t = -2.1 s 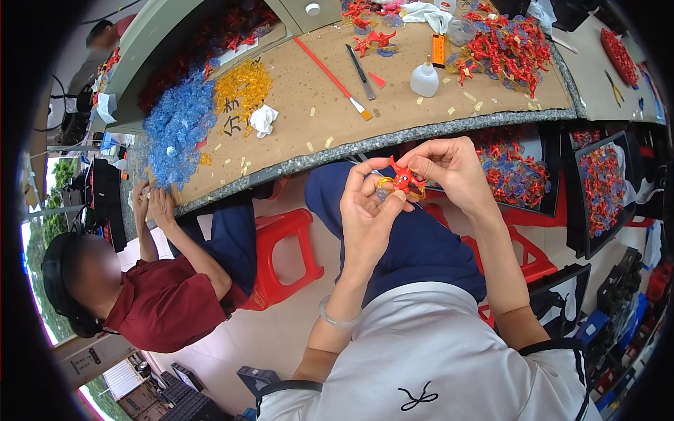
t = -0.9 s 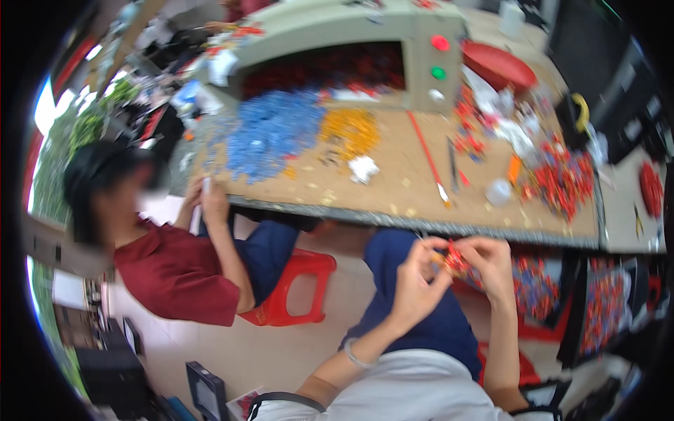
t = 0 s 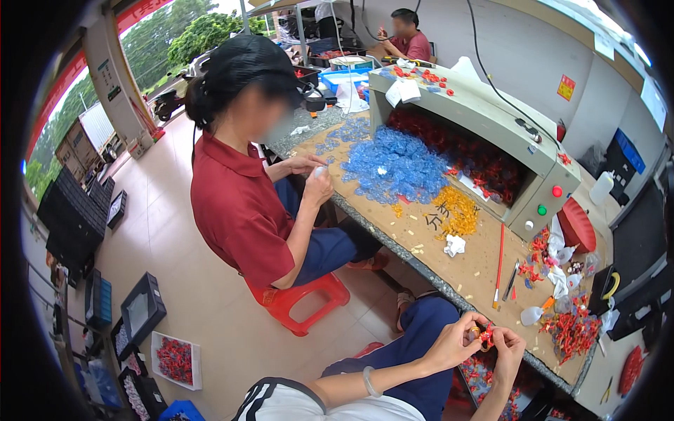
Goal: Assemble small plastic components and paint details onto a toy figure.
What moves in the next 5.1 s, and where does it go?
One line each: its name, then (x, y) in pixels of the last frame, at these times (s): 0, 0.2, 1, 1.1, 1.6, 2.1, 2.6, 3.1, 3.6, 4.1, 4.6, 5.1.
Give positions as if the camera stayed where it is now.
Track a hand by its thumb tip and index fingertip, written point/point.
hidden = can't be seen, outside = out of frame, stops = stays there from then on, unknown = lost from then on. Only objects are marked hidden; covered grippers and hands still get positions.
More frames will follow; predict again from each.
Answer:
red toy figure with yellow and blue parts: (485, 337) (485, 329) (424, 311) (434, 311) (442, 312) (446, 313) (433, 316) (481, 355) (495, 363) (495, 358) (493, 354) (497, 358)
left hand: (479, 341)/(484, 322) (477, 335)/(483, 316) (417, 315)/(404, 300) (426, 319)/(414, 303) (434, 318)/(423, 302) (439, 322)/(429, 307) (432, 319)/(431, 301) (479, 359)/(487, 342) (490, 365)/(501, 347) (492, 361)/(503, 344) (487, 361)/(499, 343) (492, 364)/(504, 347)
right hand: (497, 328)/(491, 330) (496, 322)/(492, 324) (436, 297)/(435, 305) (446, 298)/(448, 308) (450, 303)/(450, 307) (454, 304)/(454, 305) (442, 308)/(438, 310) (494, 352)/(489, 354) (509, 363)/(503, 366) (510, 355)/(505, 356) (505, 354)/(501, 353) (508, 358)/(505, 357)

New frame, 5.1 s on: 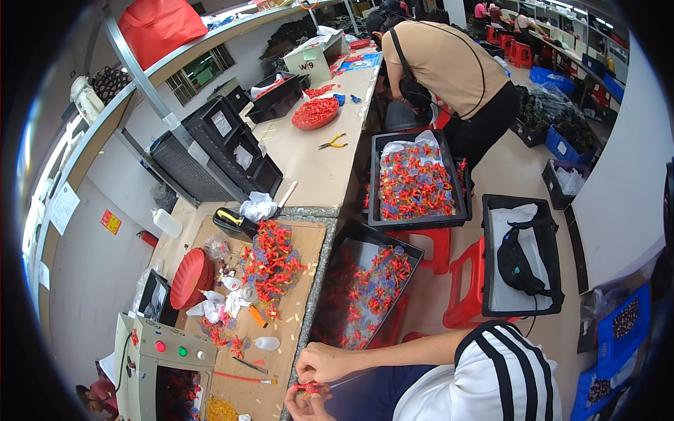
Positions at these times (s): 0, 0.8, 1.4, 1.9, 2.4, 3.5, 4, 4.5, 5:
right hand: (305, 378)/(307, 377) (303, 379)/(306, 376) (307, 381)/(310, 381) (305, 379)/(308, 380) (306, 379)/(309, 378) (307, 383)/(309, 385) (307, 384)/(310, 385) (305, 381)/(309, 384) (300, 388)/(305, 391)

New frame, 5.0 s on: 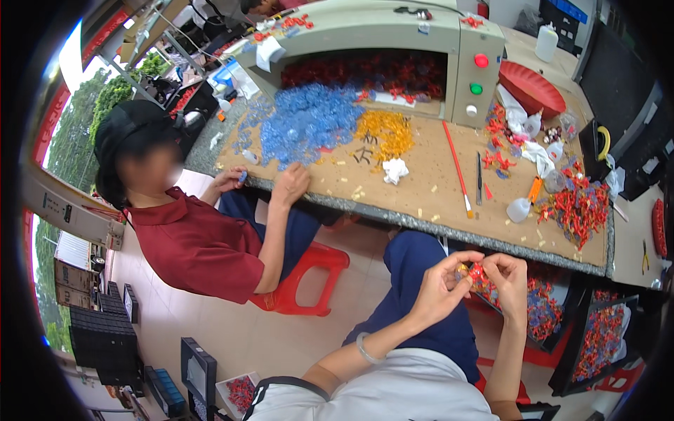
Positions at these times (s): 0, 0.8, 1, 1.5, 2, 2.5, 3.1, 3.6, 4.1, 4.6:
left hand: (472, 278)/(479, 256) (460, 277)/(458, 243) (461, 277)/(459, 242) (465, 279)/(466, 248) (466, 278)/(467, 250) (471, 266)/(472, 241) (477, 277)/(480, 250) (473, 276)/(481, 248) (468, 274)/(477, 246) (465, 277)/(472, 247)

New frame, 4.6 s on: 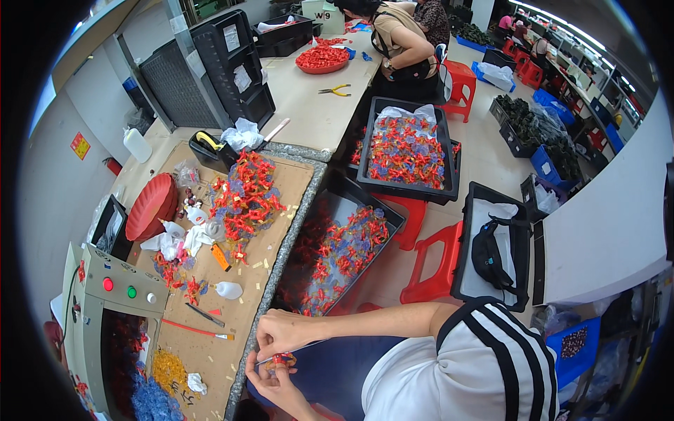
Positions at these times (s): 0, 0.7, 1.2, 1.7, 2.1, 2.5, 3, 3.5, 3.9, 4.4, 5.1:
red toy figure with yellow and blue parts: (279, 360) (284, 355) (267, 371) (253, 384) (254, 383) (261, 384) (260, 386) (260, 388) (262, 388) (274, 384) (279, 365)
left hand: (278, 363)/(253, 352) (275, 361)/(274, 347) (264, 375)/(261, 356) (263, 388)/(246, 378) (259, 388)/(256, 374) (268, 381)/(259, 376) (271, 382)/(263, 374) (249, 397)/(257, 375) (260, 391)/(260, 376) (272, 388)/(264, 371) (275, 379)/(270, 373)
right hand: (265, 355)/(270, 348) (268, 356)/(269, 354) (256, 375)/(250, 376) (256, 379)/(249, 380) (255, 373)/(249, 375) (251, 378)/(253, 376) (253, 378)/(258, 376) (248, 380)/(252, 375) (248, 383)/(252, 379) (262, 377)/(264, 375) (304, 387)/(279, 355)

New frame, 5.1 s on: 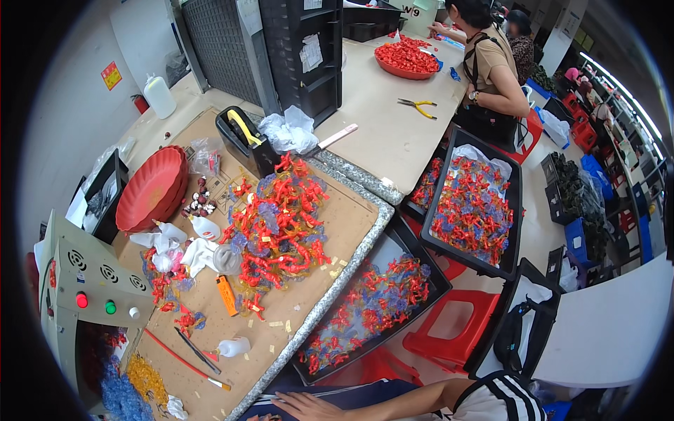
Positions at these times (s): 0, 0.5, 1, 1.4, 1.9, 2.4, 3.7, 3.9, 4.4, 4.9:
red toy figure with yellow and blue parts: (280, 418) (283, 401) (278, 401) (275, 401) (277, 401) (269, 412) stops
left hand: outside/(265, 418) (281, 400)/(274, 394) (279, 402)/(267, 398) (276, 402)/(263, 398) (276, 402)/(265, 398) (269, 409)/(262, 407) stops
right hand: outside/(280, 403) (302, 420)/(283, 392) (303, 417)/(280, 390) (301, 417)/(279, 392) (306, 413)/(286, 388) outside/(279, 395) unknown

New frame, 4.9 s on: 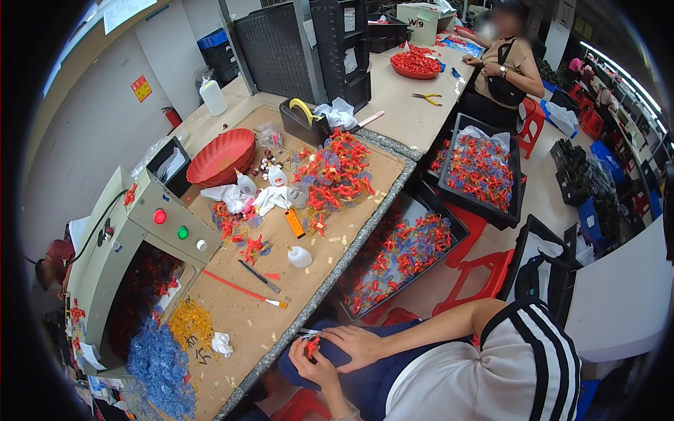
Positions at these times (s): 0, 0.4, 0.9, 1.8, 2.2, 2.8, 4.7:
red toy figure with yellow and blue parts: (312, 348) (313, 349) (312, 348) (320, 347) (315, 345) (336, 367) (319, 368)
left hand: (311, 346)/(305, 342) (313, 346)/(306, 342) (311, 346)/(305, 343) (315, 345)/(312, 340) (318, 344)/(312, 338) (340, 371)/(309, 363) (319, 369)/(304, 362)
right hand: (340, 367)/(324, 332) (340, 367)/(324, 331) (340, 367)/(323, 333) (340, 111)/(343, 103) (349, 305)/(351, 297) (328, 358)/(328, 358) (308, 360)/(320, 358)

